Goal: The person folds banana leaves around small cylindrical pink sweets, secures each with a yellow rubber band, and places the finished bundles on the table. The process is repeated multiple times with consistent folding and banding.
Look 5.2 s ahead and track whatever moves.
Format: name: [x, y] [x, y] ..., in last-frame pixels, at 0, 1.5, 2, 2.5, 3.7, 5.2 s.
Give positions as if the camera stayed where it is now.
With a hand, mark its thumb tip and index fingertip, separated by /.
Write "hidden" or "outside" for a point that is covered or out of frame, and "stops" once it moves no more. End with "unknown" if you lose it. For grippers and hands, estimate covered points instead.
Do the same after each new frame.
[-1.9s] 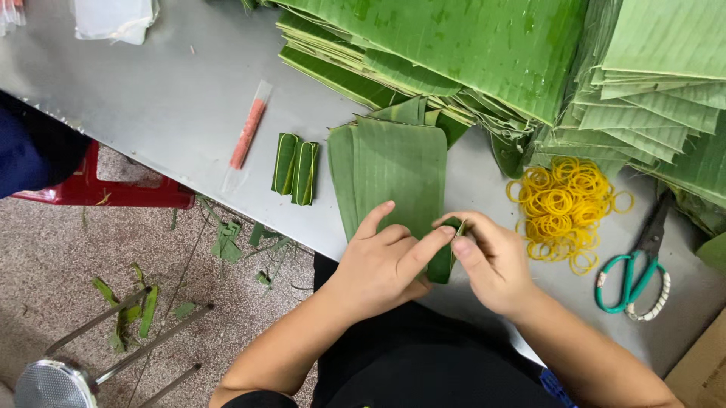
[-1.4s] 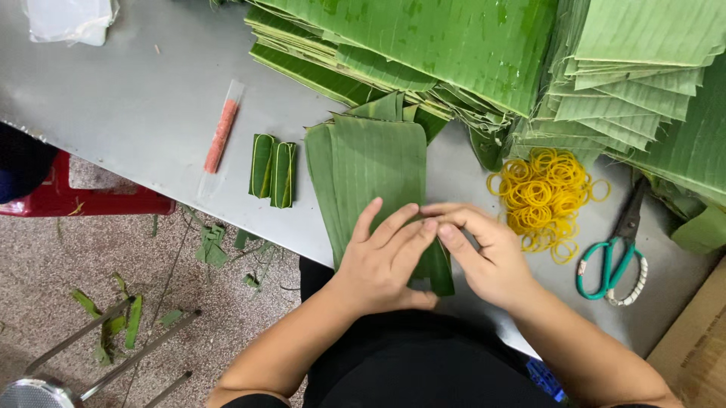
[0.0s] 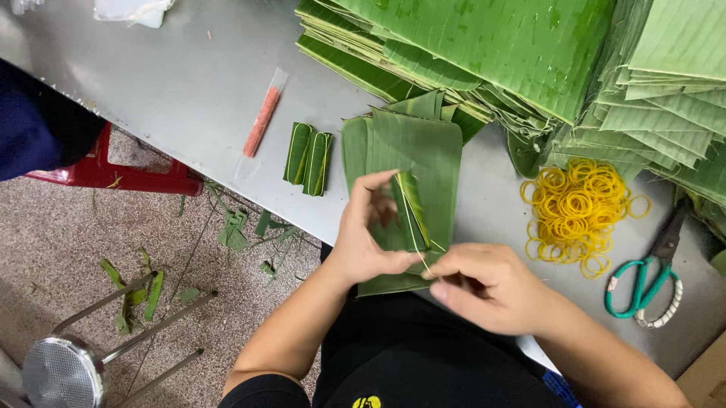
banana leaf bundle: [411, 211] [431, 262] [333, 196] [302, 170] [307, 177] [307, 177]
yellow rubber band: [415, 232] [449, 261] [338, 196] [310, 171] [305, 177] [305, 177]
large light green banana leaf: [488, 43] [488, 43] [488, 43] [483, 36] [486, 105] [500, 109]
left hand: [422, 254]/[396, 170] [431, 313]/[445, 217] [351, 234]/[320, 156] [319, 190]/[300, 148] [371, 159]/[371, 129] [348, 182]/[352, 165]
right hand: [441, 292]/[438, 282] [457, 241]/[438, 223] [466, 157]/[471, 145] [477, 86]/[493, 51] [573, 134]/[572, 109] [527, 163]/[517, 158]

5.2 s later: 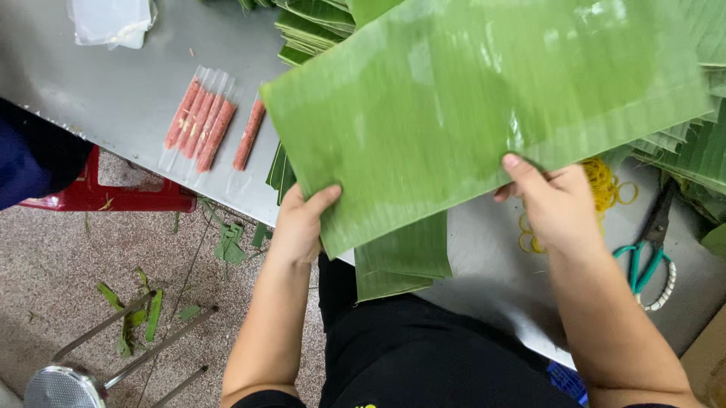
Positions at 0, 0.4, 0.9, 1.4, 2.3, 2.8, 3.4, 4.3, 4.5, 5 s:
large light green banana leaf: [476, 108] [363, 169] [395, 153] [410, 159] [401, 159] [359, 196] [249, 194] [228, 205] [270, 206] [273, 191]
torn banana leaf piece: hidden [539, 80] [522, 46] [522, 46] [522, 46] [522, 46] [526, 53] [577, 24] [527, 27] [526, 32]
left hand: [336, 190]/[339, 172] [316, 177]/[324, 165] [372, 211]/[378, 189] [367, 215]/[379, 191] [339, 200]/[393, 173] [324, 199]/[342, 169] [209, 205]/[224, 170] [207, 198]/[205, 164] [236, 196]/[236, 160] [255, 182]/[254, 147]
right hand: [510, 159]/[500, 154] [529, 168]/[522, 207] [402, 257]/[411, 271] [476, 209]/[476, 177] [451, 209]/[453, 179] [417, 202]/[420, 193] outside outside outside [450, 211]/[437, 198]

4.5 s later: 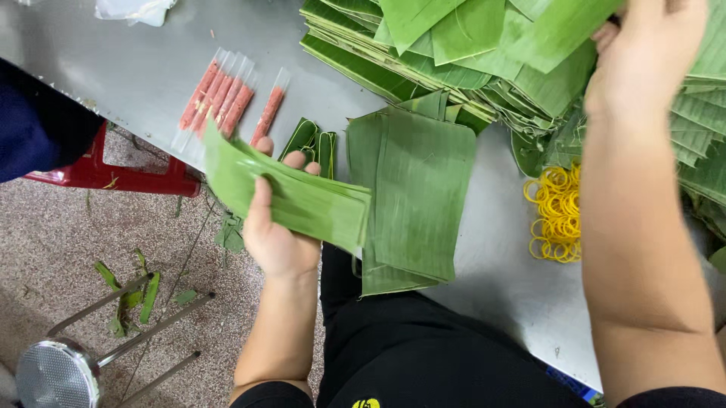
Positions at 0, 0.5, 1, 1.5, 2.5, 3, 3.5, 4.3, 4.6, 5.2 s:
large light green banana leaf: [289, 193] [293, 177] [275, 181] [342, 184] [417, 286] [484, 136] [413, 179] [420, 175] [416, 182] [413, 192]
pink sweet in clear wrapper: [268, 114] [268, 114] [268, 114] [268, 114] [268, 114] [268, 114] [268, 114] [273, 118] [387, 219] [405, 221]
banana leaf wrapper: [424, 195] [424, 195] [424, 195] [424, 195] [424, 195] [415, 189] [404, 249] stops
left hand: [255, 180]/[256, 144] [274, 167]/[275, 132] [285, 174]/[282, 143] [385, 236]/[403, 218] [435, 274]/[422, 266] [400, 270]/[418, 234] [270, 278]/[280, 283] [274, 133]/[263, 124] [386, 228]/[386, 216] [384, 223]/[369, 234]
right hand: outside [465, 212]/[454, 198] outside [428, 212]/[429, 159] [424, 243]/[457, 250] [496, 187]/[495, 164] [399, 246]/[390, 219] [402, 243]/[394, 207] [420, 235]/[404, 207] [433, 223]/[446, 222]

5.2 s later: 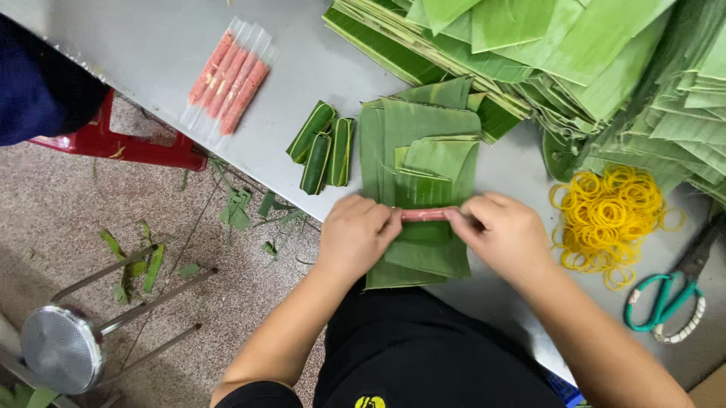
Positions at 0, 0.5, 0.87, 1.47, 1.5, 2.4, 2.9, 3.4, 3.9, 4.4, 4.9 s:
large light green banana leaf: [431, 184] [434, 180] [432, 174] [430, 164] [430, 166] [431, 197] [425, 195] hidden hidden hidden hidden
banana leaf wrapper: [425, 244] [425, 244] [425, 244] [426, 212] [427, 212] [423, 213] [427, 192] [429, 168] [433, 166] [423, 218] [447, 235]
left hand: [398, 213]/[382, 223] [416, 217]/[414, 200] [411, 217]/[409, 193] [410, 262]/[425, 245] [409, 261]/[426, 244] [422, 203]/[421, 185] [419, 205]/[416, 185] [421, 182]/[420, 156] [429, 181]/[429, 148] [441, 220]/[443, 186] [437, 279]/[440, 186]
right hand: [450, 218]/[463, 218] [437, 219]/[436, 204] [435, 215]/[436, 191] [442, 197]/[433, 170] [442, 198]/[433, 171] [436, 231]/[434, 200] [434, 209]/[435, 184] [440, 186]/[439, 161] [447, 183]/[448, 137] [447, 218]/[447, 168] [446, 277]/[457, 200]

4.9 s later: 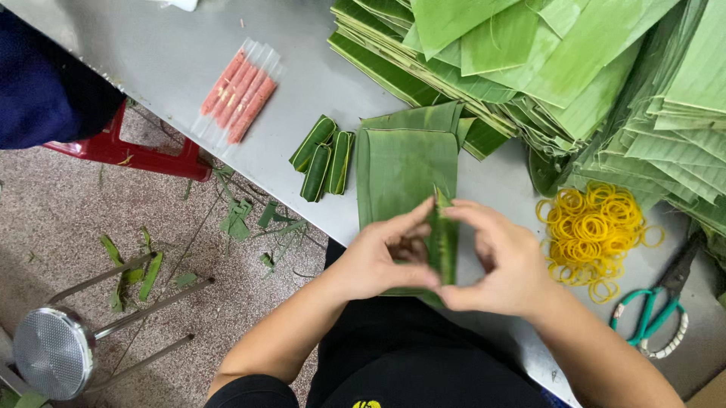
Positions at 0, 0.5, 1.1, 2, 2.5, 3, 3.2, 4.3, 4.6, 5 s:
banana leaf wrapper: [442, 240] [438, 252] [443, 259] [450, 270] [448, 259] [436, 241] [433, 257] [449, 253] [447, 221] [431, 270]
yellow rubber band: hidden hidden hidden hidden [546, 210] [454, 218] [457, 232] [456, 246] [446, 236] [450, 275]
left hand: [433, 285]/[436, 198] [444, 265]/[442, 218] [430, 243]/[449, 284] [438, 303]/[440, 228] [445, 304]/[442, 214] [408, 268]/[457, 210] [424, 296]/[432, 214] [461, 281]/[447, 214] [454, 253]/[441, 179] [422, 328]/[453, 229]
right hand: [442, 284]/[451, 211] [445, 260]/[432, 229] [431, 267]/[435, 240] [451, 236]/[438, 234] [553, 221]/[557, 216] [466, 248]/[467, 245] [484, 237]/[469, 240] [467, 246]/[457, 200] [446, 261]/[439, 226] [471, 241]/[449, 247]

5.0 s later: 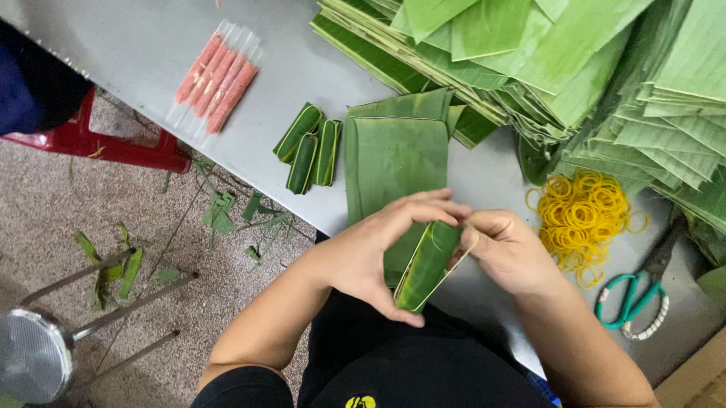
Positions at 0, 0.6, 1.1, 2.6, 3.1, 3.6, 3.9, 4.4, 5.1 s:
banana leaf bundle: [302, 164] [302, 164] [322, 154] hidden [318, 163] stops
banana leaf bundle: [297, 133] [297, 133] [321, 121] hidden [308, 127] stops
banana leaf wrapper: [427, 266] [279, 137] [294, 118] hidden [283, 123] stops
yellow rubber band: [445, 270] [281, 134] hidden hidden [283, 123] stops
glossy dark green banana leaf piece: [437, 17] [437, 17] [471, 8] [288, 123] [370, 162] [396, 176] [331, 151] [408, 188] [413, 199]
glossy dark green banana leaf piece: hidden hidden hidden [598, 65] [410, 174] [448, 165] [526, 162] [441, 203] [470, 225]
left hand: [417, 325]/[449, 223] [273, 179]/[277, 125] [358, 174]/[311, 110] [279, 160]/[287, 141] [378, 233]/[409, 209] [382, 204]/[398, 189] [329, 159]/[356, 149] [404, 212]/[410, 203] [398, 197]/[429, 216]
right hand: [465, 234]/[443, 240] [405, 91]/[419, 45] [456, 74]/[473, 27] [605, 140]/[575, 120] [424, 213]/[404, 212] [429, 226]/[417, 228] [488, 216]/[470, 247] [452, 221]/[444, 193] [437, 259]/[445, 245]

